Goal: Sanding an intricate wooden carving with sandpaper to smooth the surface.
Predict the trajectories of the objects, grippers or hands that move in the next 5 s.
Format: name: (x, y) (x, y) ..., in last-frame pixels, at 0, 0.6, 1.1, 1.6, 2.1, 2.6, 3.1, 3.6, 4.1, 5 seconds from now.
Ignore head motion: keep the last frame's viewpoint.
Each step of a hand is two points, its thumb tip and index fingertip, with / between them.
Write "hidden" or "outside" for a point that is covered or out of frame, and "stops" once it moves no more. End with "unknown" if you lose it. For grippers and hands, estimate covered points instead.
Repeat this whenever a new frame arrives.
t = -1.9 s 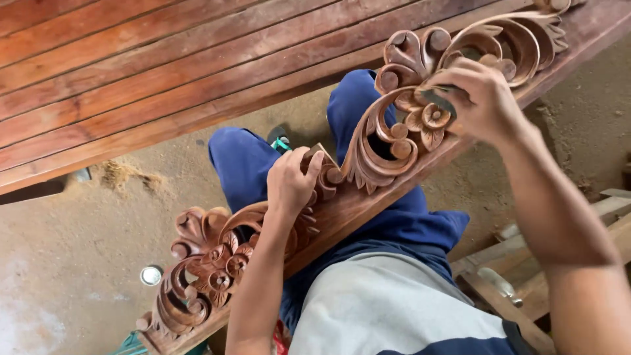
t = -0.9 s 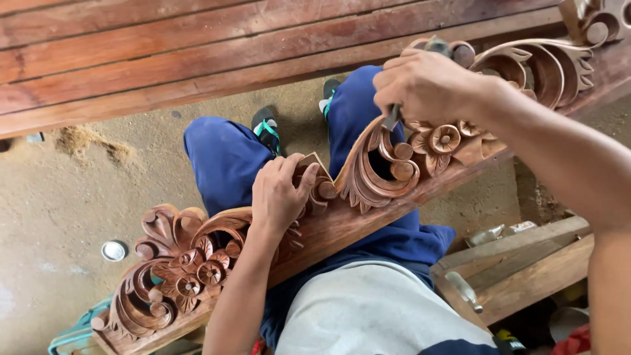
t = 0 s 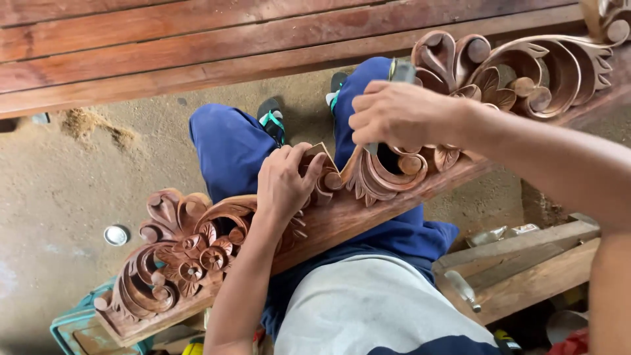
long carved wooden floral panel: (444, 150) (451, 137) (448, 135) (451, 138) (446, 138) (451, 136) (451, 136) (453, 135) (452, 138) (462, 120)
folded gray and yellow sandpaper: (396, 81) (458, 61) (428, 65) (437, 48) (391, 64) (474, 14) (453, 70) (431, 37) (453, 68) (469, 148)
left hand: (321, 156)/(309, 149) (369, 162)/(353, 130) (381, 161)/(361, 125) (382, 162)/(363, 126) (381, 162)/(361, 126) (380, 164)/(361, 127) (380, 163)/(362, 127) (381, 162)/(362, 129) (380, 163)/(361, 130) (381, 171)/(361, 132)
right hand: (374, 115)/(380, 137) (438, 78)/(451, 65) (422, 70)/(429, 61) (413, 69)/(419, 62) (385, 67)/(398, 65) (482, 41)/(461, 25) (443, 67)/(450, 61) (416, 49)/(429, 45) (457, 68)/(440, 50) (454, 141)/(435, 125)

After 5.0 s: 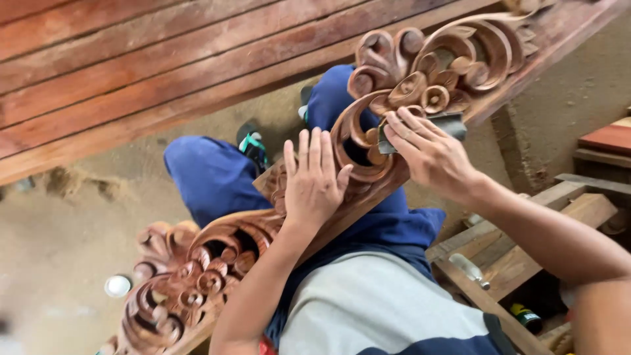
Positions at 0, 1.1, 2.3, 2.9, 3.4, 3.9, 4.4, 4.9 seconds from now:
long carved wooden floral panel: (412, 106) (412, 101) (413, 117) (402, 122) (389, 132) (398, 130) (396, 129) (391, 134)
folded gray and yellow sandpaper: (426, 131) (395, 124) (445, 158) (464, 147) (497, 135) (426, 136) (449, 165) (401, 117)
left hand: (350, 167)/(325, 135) (349, 169)/(324, 137) (353, 151)/(329, 122) (357, 126)/(334, 125) (342, 137)/(321, 130) (355, 135)/(341, 119) (425, 174)/(430, 158) (348, 125)/(330, 114)
right hand: (411, 127)/(391, 116) (396, 124)/(386, 109) (424, 148)/(409, 136) (475, 134)/(479, 126) (503, 126)/(505, 120) (433, 134)/(435, 135) (429, 171)/(429, 153) (395, 121)/(401, 118)

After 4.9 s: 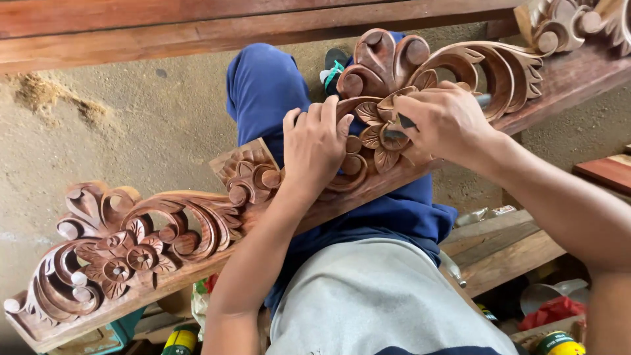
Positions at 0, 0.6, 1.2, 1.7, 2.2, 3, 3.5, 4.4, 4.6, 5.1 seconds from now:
folded gray and yellow sandpaper: (406, 122) (418, 169) (448, 124) (448, 126) (466, 176) (456, 145) (432, 148) (538, 81) (517, 134) (469, 138)
left hand: (349, 117)/(332, 100) (346, 114)/(331, 107) (345, 114)/(329, 105) (348, 115)/(330, 105) (417, 190)/(414, 183) (352, 115)/(335, 99) (348, 119)/(335, 102) (350, 117)/(334, 102) (350, 116)/(334, 101) (352, 111)/(335, 98)
right hand: (399, 125)/(405, 123) (412, 175)/(426, 170) (435, 115)/(454, 113) (433, 121)/(454, 116) (478, 184)/(442, 156) (459, 166)/(447, 137) (453, 154)/(433, 132) (495, 112)/(472, 103) (488, 146)/(472, 135) (481, 155)/(470, 137)

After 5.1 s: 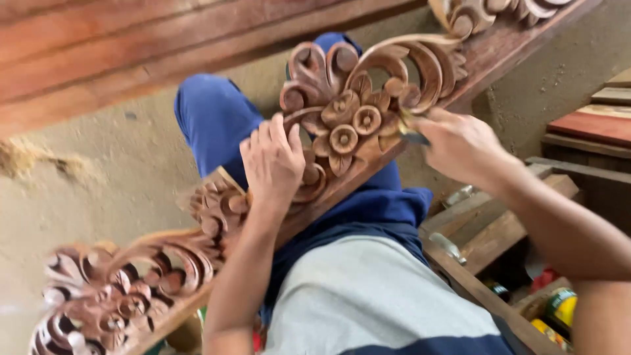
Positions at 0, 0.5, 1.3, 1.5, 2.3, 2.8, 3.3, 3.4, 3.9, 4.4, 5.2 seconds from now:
long carved wooden floral panel: (343, 139) (344, 144) (342, 147) (343, 141) (343, 146) (343, 138) (344, 142) (345, 142) (342, 143) (342, 142) (336, 124)
folded gray and yellow sandpaper: (412, 128) (430, 105) (377, 168) (369, 168) (387, 178) (413, 138) (469, 100) (458, 91) (463, 114) (430, 108) (341, 148)
left hand: (297, 127)/(279, 118) (296, 129)/(279, 119) (296, 130)/(280, 120) (296, 132)/(279, 121) (297, 129)/(279, 120) (298, 129)/(279, 119) (296, 133)/(279, 120) (298, 133)/(280, 120) (339, 190)/(321, 147) (276, 257)/(264, 225) (282, 252)/(263, 227)
right hand: (426, 141)/(413, 126) (419, 122)/(415, 116) (388, 161)/(367, 146) (391, 166)/(364, 147) (394, 167)/(373, 149) (416, 155)/(397, 137) (475, 117)/(461, 95) (458, 127)/(445, 105) (470, 117)/(449, 100) (411, 133)/(389, 116) (349, 169)/(338, 163)

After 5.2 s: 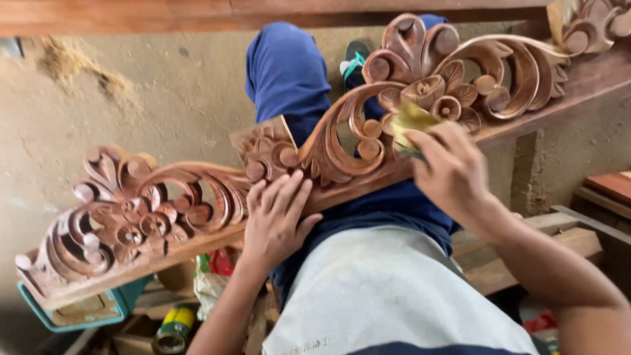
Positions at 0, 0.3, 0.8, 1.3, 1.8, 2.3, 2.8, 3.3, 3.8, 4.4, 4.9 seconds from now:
long carved wooden floral panel: (422, 99) (416, 114) (419, 105) (417, 119) (418, 118) (406, 121) (409, 124) (409, 128) (408, 127) (408, 128) (405, 123)
folded gray and yellow sandpaper: (414, 126) (393, 142) (406, 128) (405, 169) (355, 130) (357, 143) (334, 89) (333, 116) (323, 93) (319, 77) (335, 83)
left hand: (322, 212)/(311, 180) (327, 146)/(313, 119) (322, 134)/(309, 113) (325, 139)/(314, 119) (368, 156)/(379, 138) (376, 161)/(382, 149) (340, 135)/(352, 102) (343, 133)/(367, 116) (348, 126)/(357, 119) (324, 109)/(340, 91) (346, 116)/(355, 94)
right hand: (414, 150)/(407, 140) (390, 154)/(395, 151) (406, 164)/(395, 130) (405, 191)/(408, 186) (473, 32)/(492, 17) (458, 33)/(468, 32) (464, 34)/(476, 37) (461, 35)/(476, 39) stops

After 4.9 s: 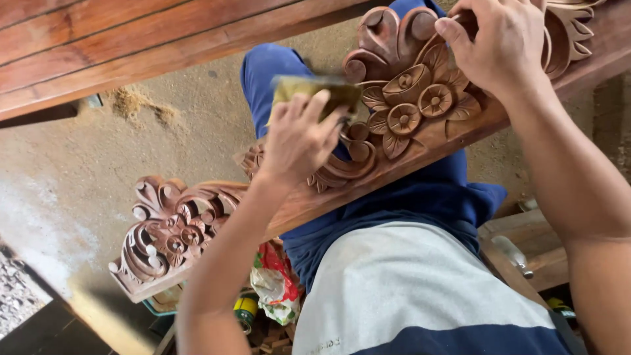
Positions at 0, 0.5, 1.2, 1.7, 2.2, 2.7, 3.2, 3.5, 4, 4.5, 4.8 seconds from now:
long carved wooden floral panel: (403, 118) (404, 115) (400, 121) (401, 121) (402, 122) (407, 123) (412, 121) (402, 113) (390, 112) (396, 117) (394, 119)
folded gray and yellow sandpaper: (315, 99) (335, 85) (338, 174) (491, 100) (444, 101) (511, 121) (506, 119) outside (550, 16) outside outside
left hand: (333, 127)/(336, 105) (352, 109)/(335, 79) (346, 189)/(331, 172) (299, 234)/(282, 202) (375, 197)/(376, 161) (400, 181)/(375, 138) (229, 178)/(216, 163) (185, 198)/(169, 181) (147, 170)/(153, 181) stops
right hand: (438, 20)/(458, 15) (435, 21)/(459, 14) (375, 207)/(363, 160) (488, 101)/(532, 66) (445, 129)/(450, 101) (512, 132)/(522, 115) (466, 158)/(453, 135) outside (571, 27)/(535, 9) (622, 58)/(590, 36) (582, 69)/(588, 49)

